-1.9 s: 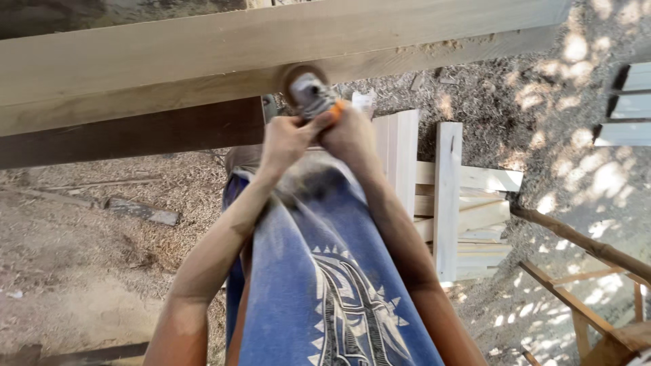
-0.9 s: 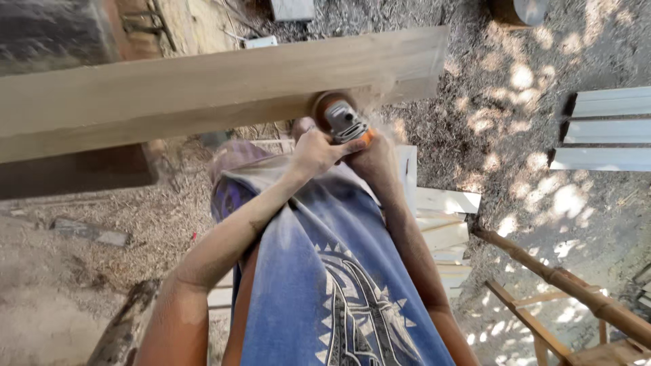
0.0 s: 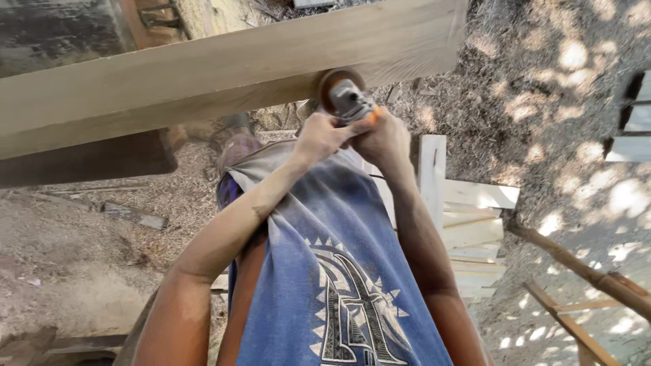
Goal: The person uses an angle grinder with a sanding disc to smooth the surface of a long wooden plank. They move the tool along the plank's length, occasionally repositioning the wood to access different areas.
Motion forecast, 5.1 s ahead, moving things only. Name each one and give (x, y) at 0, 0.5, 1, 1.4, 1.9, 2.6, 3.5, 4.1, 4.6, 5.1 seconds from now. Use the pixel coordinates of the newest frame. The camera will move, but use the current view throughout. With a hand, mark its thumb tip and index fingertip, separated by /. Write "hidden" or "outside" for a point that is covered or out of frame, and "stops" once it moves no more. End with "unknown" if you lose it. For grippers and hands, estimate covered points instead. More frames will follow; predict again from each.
orange and black angle grinder: (362, 114) (261, 131) (388, 115) (439, 107) (440, 102) (415, 105) (446, 105) (422, 109) (392, 113) (442, 109)
left hand: (368, 127)/(346, 145) (258, 145)/(256, 152) (392, 127)/(367, 142) (447, 116)/(409, 134) (442, 109)/(415, 116) (412, 113)/(390, 125) (449, 111)/(422, 121) (424, 119)/(397, 127) (391, 122)/(371, 133) (449, 116)/(413, 131)
right hand: (344, 132)/(362, 122) (246, 149)/(276, 138) (367, 130)/(381, 124) (419, 121)/(435, 118) (421, 115)/(434, 111) (393, 124)/(420, 117) (425, 118)/(443, 118) (401, 123)/(420, 120) (369, 128)/(392, 121) (420, 113)/(431, 114)

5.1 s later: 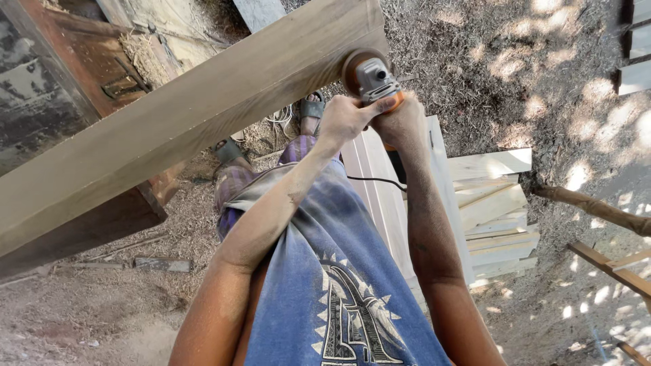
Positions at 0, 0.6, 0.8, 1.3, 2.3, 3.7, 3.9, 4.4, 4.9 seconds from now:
orange and black angle grinder: (384, 100) (377, 95) (378, 94) (295, 135) (161, 207) (227, 82) (231, 80) (375, 26) (377, 15)
left hand: (391, 105)/(366, 128) (385, 102)/(358, 126) (388, 100)/(362, 123) (299, 142)/(289, 164) (156, 218)/(170, 217) (70, 135)/(52, 132) (72, 135)/(53, 134) stops
right hand: (363, 110)/(376, 107) (361, 110)/(376, 104) (362, 107)/(376, 105) (282, 148)/(298, 140) (148, 225)/(161, 199) (225, 109)/(240, 92) (227, 106)/(243, 87) (354, 55)/(373, 40) (355, 43)/(377, 28)

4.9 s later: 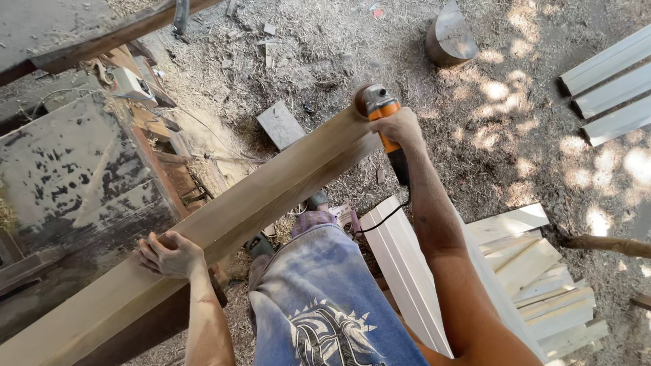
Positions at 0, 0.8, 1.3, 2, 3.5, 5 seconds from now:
orange and black angle grinder: (384, 114) (387, 127) (390, 130) (301, 185) (317, 162) (276, 184)
left hand: (168, 232)/(152, 233) (165, 229)/(151, 232) (164, 228)/(150, 231) (168, 228)/(155, 228) (123, 288)/(103, 286) (152, 242)/(121, 255)
right hand: (373, 132)/(385, 121) (376, 145)/(386, 133) (381, 147)/(390, 138) (299, 204)/(308, 192) (311, 178)/(320, 166) (271, 202)/(285, 190)

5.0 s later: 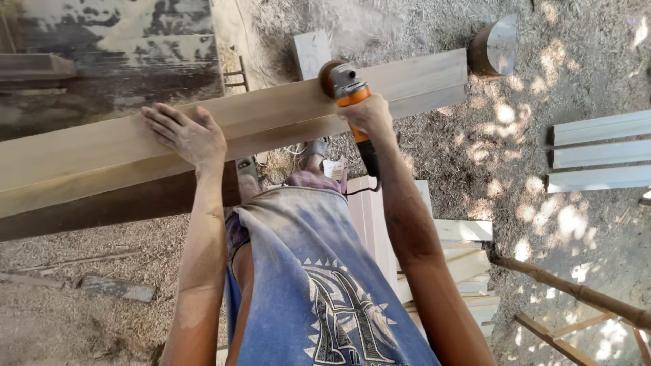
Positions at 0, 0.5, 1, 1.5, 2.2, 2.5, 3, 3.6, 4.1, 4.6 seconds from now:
orange and black angle grinder: (353, 100) (437, 85) (474, 78) (381, 100) (223, 139) (274, 136) (373, 118) (450, 90) (413, 93) (262, 114)
left hand: (197, 104)/(152, 103) (282, 96)/(253, 79) (332, 108)/(319, 86) (187, 132)/(162, 116) (43, 144)/outside (44, 144)/outside (68, 144)/(11, 150) (68, 146)/outside (72, 145)/(3, 146) (42, 157)/outside
right hand: (343, 115)/(356, 110) (426, 99)/(436, 95) (460, 91)/(469, 87) (370, 114)/(379, 109) (217, 162)/(237, 150) (262, 156)/(281, 147) (360, 132)/(372, 125) (435, 97)/(448, 96) (399, 103)/(411, 100) (250, 132)/(264, 126)

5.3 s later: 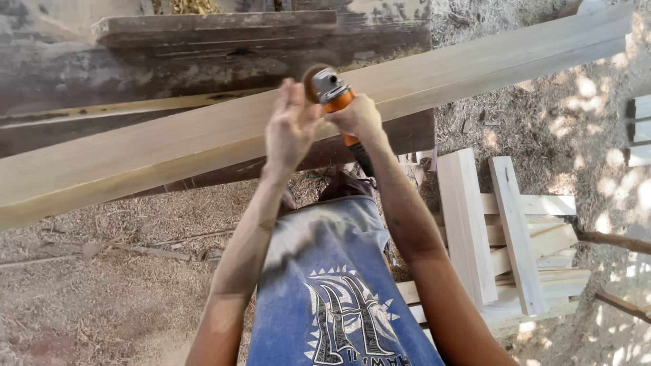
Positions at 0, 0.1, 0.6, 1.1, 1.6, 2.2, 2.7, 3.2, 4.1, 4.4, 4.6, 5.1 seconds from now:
orange and black angle grinder: (338, 102) (333, 102) (364, 97) (385, 91) (400, 82) (439, 84) (462, 74) (484, 68) (508, 81) (484, 87) (468, 90) (433, 104)
left hand: (317, 109)/(300, 85) (342, 103)/(328, 79) (377, 92)/(372, 78) (401, 85)/(395, 73) (419, 76)/(412, 64) (367, 82)/(354, 60) (262, 125)/(197, 131) (254, 128)/(195, 136) (254, 129)/(215, 144) (259, 125)/(214, 144) (264, 126)/(199, 130) (255, 141)/(211, 126)
right hand: (331, 117)/(344, 115) (331, 110)/(341, 114) (366, 111)/(372, 112) (384, 109)/(391, 107) (399, 97)/(405, 99) (429, 98)/(440, 91) (452, 88)/(460, 83) (472, 82)/(478, 75) (495, 95)/(502, 87) (471, 101)/(477, 94) (458, 104)/(463, 96) (423, 118)/(431, 108)

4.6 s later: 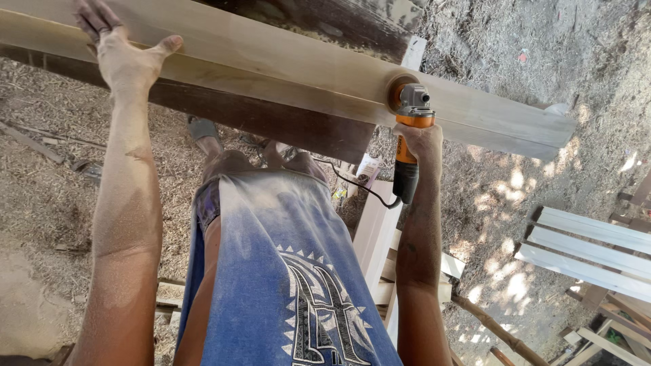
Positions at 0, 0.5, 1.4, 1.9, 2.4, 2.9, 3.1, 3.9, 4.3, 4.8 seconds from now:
orange and black angle grinder: (413, 124) (374, 120) (316, 99) (286, 88) (267, 81) (244, 72) (240, 70) (207, 67) (188, 58) (166, 51)
left hand: (178, 43)/outside (158, 53)/(105, 4) (152, 63)/(113, 10) (139, 67)/(117, 12) (126, 72)/(109, 10) (120, 66)/(109, 14) (145, 69)/(130, 33) (177, 94)/(179, 54) (156, 92)/(158, 46) (133, 86)/(131, 37)
right hand: (398, 133)/(407, 127) (359, 129)/(372, 123) (299, 114)/(315, 106) (268, 103)/(286, 95) (250, 99)/(267, 90) (227, 90)/(250, 83) (227, 88)/(246, 80) (228, 77)/(240, 79) (201, 69)/(217, 73) (180, 63)/(199, 67)

